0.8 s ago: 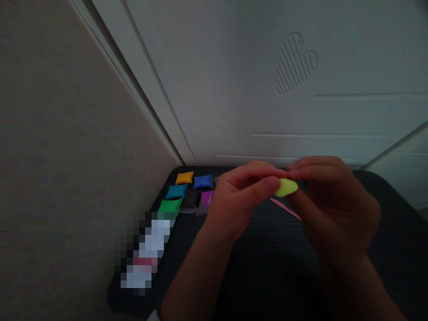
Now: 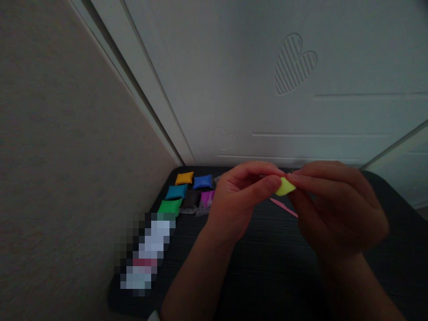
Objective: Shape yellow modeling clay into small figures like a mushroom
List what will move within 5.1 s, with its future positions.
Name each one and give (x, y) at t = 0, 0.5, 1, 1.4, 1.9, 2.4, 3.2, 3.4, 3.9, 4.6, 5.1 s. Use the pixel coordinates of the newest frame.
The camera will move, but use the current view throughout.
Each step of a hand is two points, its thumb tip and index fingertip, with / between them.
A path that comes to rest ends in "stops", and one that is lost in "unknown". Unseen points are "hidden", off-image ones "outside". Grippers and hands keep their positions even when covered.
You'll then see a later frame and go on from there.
yellow clay mushroom cap: (285, 185) (284, 182) (281, 182) (281, 180) (286, 179) (281, 181) (283, 180) (281, 179) (279, 181) stops
left hand: (281, 178)/(281, 175) (278, 176)/(280, 168) (280, 174)/(279, 172) (278, 172)/(277, 171) (279, 174)/(281, 168) (278, 173)/(278, 169) (277, 171)/(283, 169) (276, 172)/(280, 170) (275, 170)/(278, 172) stops
right hand: (285, 186)/(288, 176) (284, 185)/(289, 177) (283, 185)/(285, 177) (281, 184)/(285, 177) (286, 180)/(290, 167) (283, 181)/(283, 173) (285, 181)/(285, 172) (288, 181)/(286, 171) (290, 187)/(285, 173) (285, 185)/(283, 173) (283, 186)/(279, 173)

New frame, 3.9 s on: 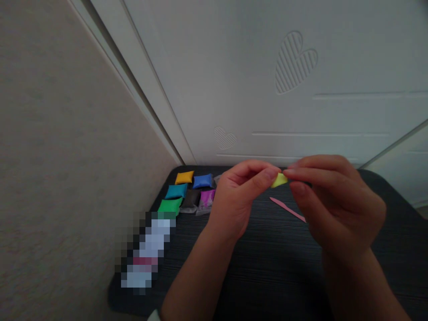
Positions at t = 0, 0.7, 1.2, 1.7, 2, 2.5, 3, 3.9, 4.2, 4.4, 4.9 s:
yellow clay mushroom cap: (280, 180) (278, 180) (277, 180) (278, 182) (279, 183) (282, 185) (289, 186) (287, 185) (286, 186) (286, 183) (283, 176)
left hand: (275, 169)/(279, 170) (276, 166)/(279, 173) (275, 167)/(279, 173) (278, 168)/(281, 175) (276, 171)/(278, 175) (276, 174)/(281, 177) (284, 181)/(290, 176) (279, 181)/(288, 175) (280, 180)/(286, 173) (275, 174)/(279, 173) (276, 180)/(279, 168)
right hand: (291, 186)/(286, 172) (286, 183)/(284, 172) (284, 185)/(279, 171) (282, 186)/(282, 173) (286, 187)/(289, 171) (286, 191)/(290, 181) (290, 183)/(295, 169) (289, 185)/(289, 176) (289, 186)/(285, 176) (290, 184)/(287, 176) (285, 181)/(284, 171)

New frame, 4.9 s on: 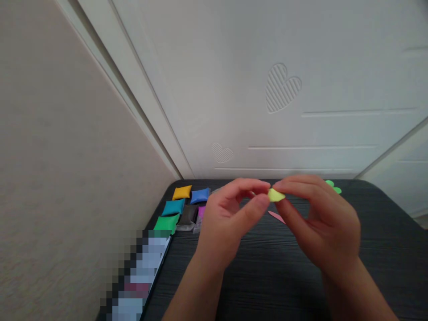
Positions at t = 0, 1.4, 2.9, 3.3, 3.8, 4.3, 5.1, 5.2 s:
yellow clay mushroom cap: (276, 195) (262, 187) (275, 195) (277, 194) (275, 197) stops
left hand: (268, 199)/(270, 188) (257, 191)/(261, 182) (271, 198)/(277, 193) (271, 195)/(271, 191) (269, 196)/(271, 195) (269, 196)/(270, 195) (269, 196)/(270, 190) (269, 196)/(270, 190)
right hand: (278, 198)/(275, 190) (272, 203)/(265, 188) (280, 196)/(275, 189) (279, 194)/(276, 188) (278, 194)/(275, 191) (282, 193)/(275, 193) stops

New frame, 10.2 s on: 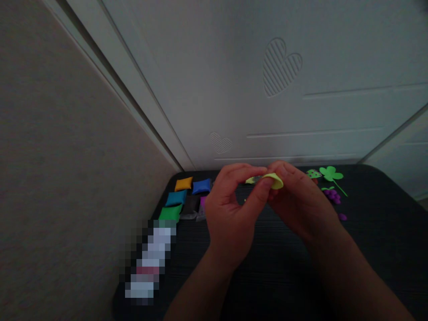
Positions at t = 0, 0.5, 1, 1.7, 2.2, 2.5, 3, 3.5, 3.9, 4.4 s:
yellow clay mushroom cap: (274, 180) (275, 182) (266, 178) (271, 182) (270, 181) (265, 181) (270, 178) (263, 171) stops
left hand: (267, 182)/(270, 173) (269, 182)/(272, 173) (265, 175)/(261, 170) (272, 184)/(266, 176) (270, 183)/(264, 176) (264, 181)/(260, 175) (265, 178)/(263, 163) (260, 175)/(265, 169) stops
right hand: (276, 169)/(274, 184) (275, 170)/(275, 187) (271, 174)/(269, 172) (275, 172)/(273, 181) (274, 175)/(270, 176) (270, 183)/(269, 174) (272, 186)/(273, 177) (268, 184)/(265, 171) stops

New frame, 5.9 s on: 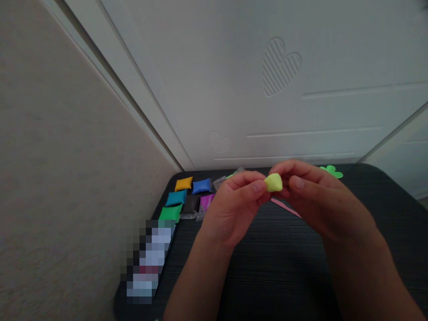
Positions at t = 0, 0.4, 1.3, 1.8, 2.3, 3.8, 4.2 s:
yellow clay mushroom cap: (274, 183) (274, 185) (269, 178) (270, 172) (270, 172) (271, 169) (272, 168)
left hand: (265, 182)/(268, 183) (261, 180)/(268, 183) (259, 171)/(265, 178) (263, 171)/(268, 177) (264, 172)/(268, 178) (265, 181)/(272, 171) (267, 184)/(272, 174)
right hand: (284, 183)/(273, 177) (280, 187)/(278, 187) (275, 178)/(272, 178) (277, 170)/(275, 179) (277, 171)/(275, 180) (272, 179)/(272, 171) (274, 177)/(276, 175)

